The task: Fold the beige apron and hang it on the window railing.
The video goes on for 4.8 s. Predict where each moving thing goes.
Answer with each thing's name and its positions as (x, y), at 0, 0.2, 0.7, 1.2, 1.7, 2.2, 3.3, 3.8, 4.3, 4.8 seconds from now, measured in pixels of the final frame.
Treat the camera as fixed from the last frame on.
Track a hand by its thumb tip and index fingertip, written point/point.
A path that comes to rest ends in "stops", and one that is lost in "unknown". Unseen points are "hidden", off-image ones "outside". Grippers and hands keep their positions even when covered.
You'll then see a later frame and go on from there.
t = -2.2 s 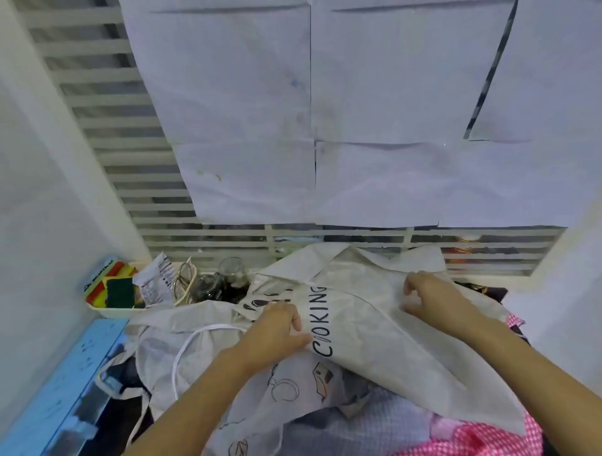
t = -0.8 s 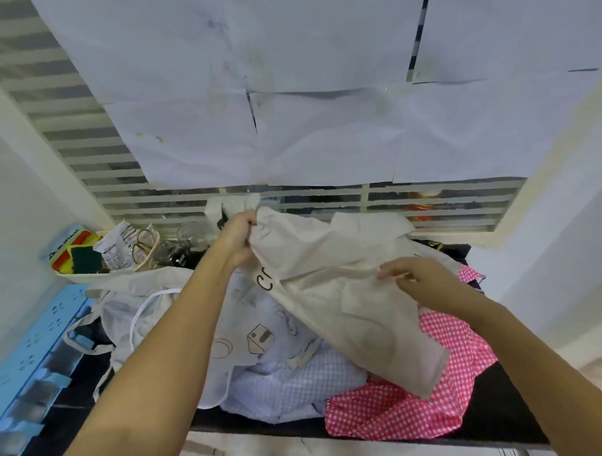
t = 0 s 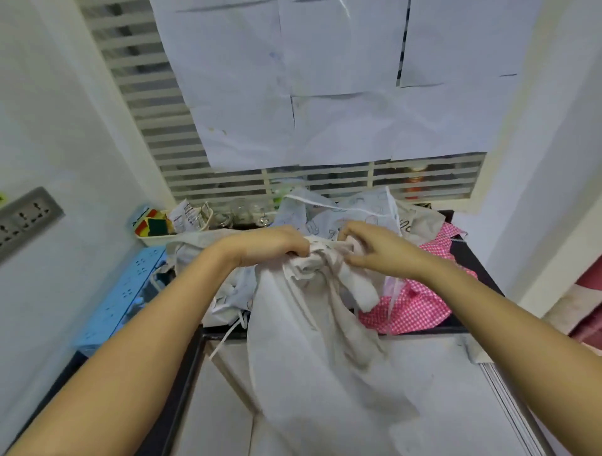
beige apron with COOKING and utensil print: (315, 334) (291, 365) (279, 374) (343, 375) (349, 381) (319, 311) (316, 346) (366, 233) (369, 198) (368, 239)
left hand: (313, 255)/(292, 248) (323, 263)/(282, 278) (294, 301)/(268, 313) (315, 335)/(302, 335) (323, 287)/(326, 284) (301, 273)/(311, 277) (279, 201)/(287, 195) (301, 117)/(311, 117) (305, 134)/(315, 136) (317, 181)/(310, 177)
right hand: (343, 258)/(338, 245) (346, 264)/(359, 240) (339, 297)/(331, 293) (357, 305)/(360, 316) (421, 290)/(436, 256) (312, 316)/(292, 332) (411, 227)/(408, 215) (401, 124)/(408, 138) (394, 123)/(390, 124) (384, 171)/(384, 179)

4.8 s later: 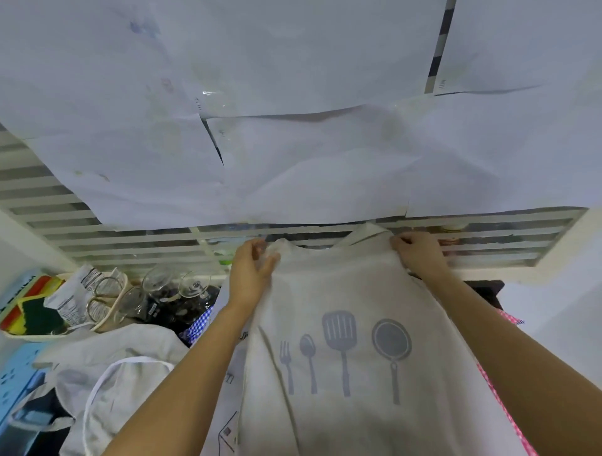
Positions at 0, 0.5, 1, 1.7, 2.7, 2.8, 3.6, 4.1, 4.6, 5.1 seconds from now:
beige apron with COOKING and utensil print: (357, 381) (346, 426) outside outside outside outside outside outside outside outside
left hand: (276, 254)/(266, 244) (262, 383)/(240, 391) (164, 343)/(155, 354) outside/(254, 385) outside/(229, 412) outside/(245, 437) outside outside outside outside
right hand: (393, 236)/(392, 252) (358, 377)/(350, 362) (374, 417)/(372, 366) outside/(403, 432) outside outside outside outside outside outside

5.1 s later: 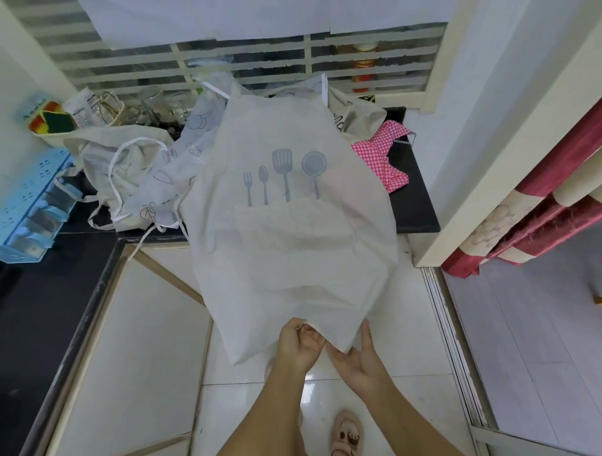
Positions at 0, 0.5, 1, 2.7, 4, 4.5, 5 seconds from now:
beige apron with COOKING and utensil print: (290, 226) (302, 230) (295, 248) (293, 155) (297, 125) (290, 136) (282, 149)
left hand: (313, 327)/(305, 323) (263, 314)/(267, 310) (209, 331)/(210, 331) (167, 101)/(187, 107) (186, 158)/(194, 148) unknown
right hand: (357, 314)/(330, 325) (366, 299)/(356, 275) unknown

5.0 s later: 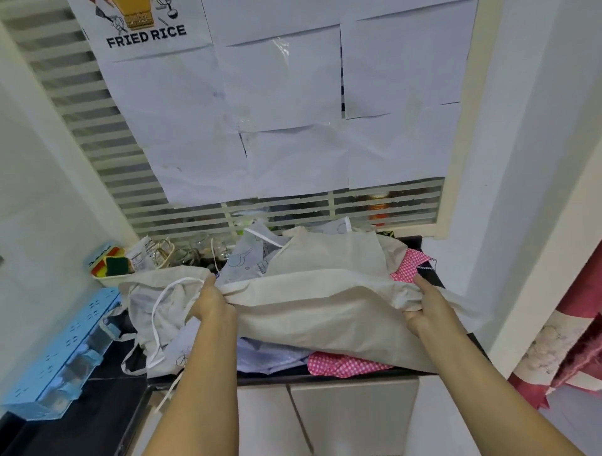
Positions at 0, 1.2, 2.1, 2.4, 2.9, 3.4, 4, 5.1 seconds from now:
beige apron with COOKING and utensil print: (325, 301) (328, 290) (333, 278) (324, 281) (325, 290) (332, 289) (336, 284) (327, 268)
left hand: (219, 274)/(220, 279) (255, 258)/(250, 256) (248, 246)/(248, 257) (234, 277)/(223, 287) (255, 268)/(251, 274) (252, 236)/(251, 239) (278, 226)/(271, 216) (278, 210)/(275, 214)
right hand: (408, 276)/(409, 279) (328, 255)/(332, 244) (338, 359)/(336, 306) (351, 343)/(333, 303) (359, 275)/(361, 255) (360, 241)/(361, 244) (362, 238)/(365, 237) (352, 206)/(351, 209)

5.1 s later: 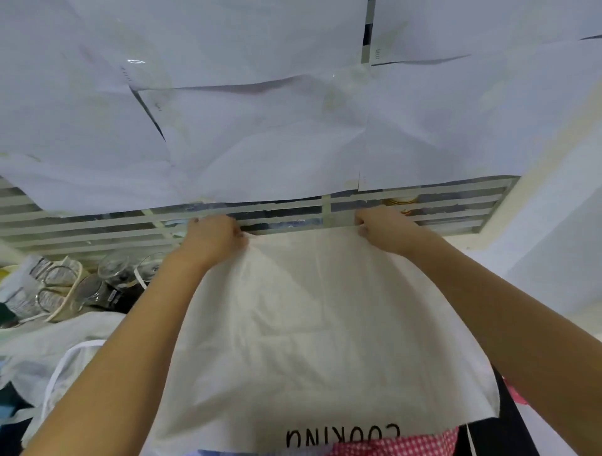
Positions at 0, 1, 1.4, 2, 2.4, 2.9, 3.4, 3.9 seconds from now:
beige apron with COOKING and utensil print: (320, 343) (321, 337) (318, 341) (325, 347) (322, 340) (332, 350) (328, 341) (330, 344)
left hand: (238, 232)/(233, 236) (356, 365)/(329, 315) (368, 375)/(335, 319) (358, 361)/(331, 315) (361, 359)/(332, 315) (366, 355)/(330, 311) (378, 371)/(338, 315) (398, 369)/(369, 314)
right hand: (363, 226)/(361, 230) (461, 390)/(474, 392) (476, 399)/(473, 400) (510, 392)/(479, 363) (504, 385)/(497, 386) (585, 380)/(539, 358) (547, 402)/(537, 386) (479, 368)/(471, 362)

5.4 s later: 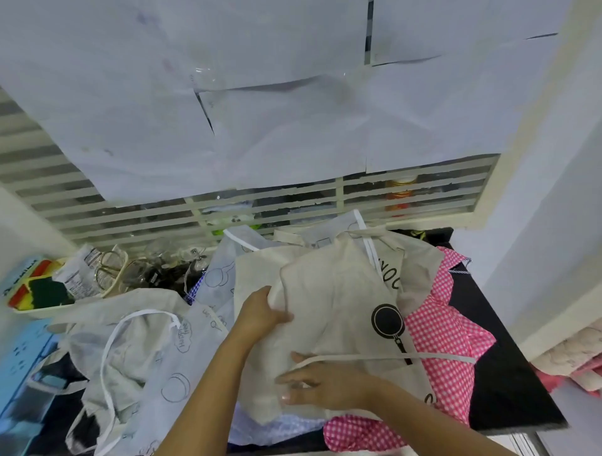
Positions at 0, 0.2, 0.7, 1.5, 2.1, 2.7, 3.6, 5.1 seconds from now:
beige apron with COOKING and utensil print: (334, 329) (324, 334) (316, 327) (315, 327) (358, 299) (367, 292) (372, 306) (361, 319)
left hand: (297, 315)/(284, 302) (263, 296)/(261, 282) (239, 270)/(239, 279) (251, 269)/(238, 268) (297, 330)/(294, 324) (311, 313)/(315, 318) (334, 370)/(346, 347) (307, 402)/(296, 395)
right hand: (275, 398)/(270, 374) (285, 390)/(278, 367) (363, 242)/(337, 219) (325, 269)/(328, 251) (378, 221)/(376, 213) (339, 361)/(324, 309) (383, 351)/(366, 325) (356, 385)/(365, 387)

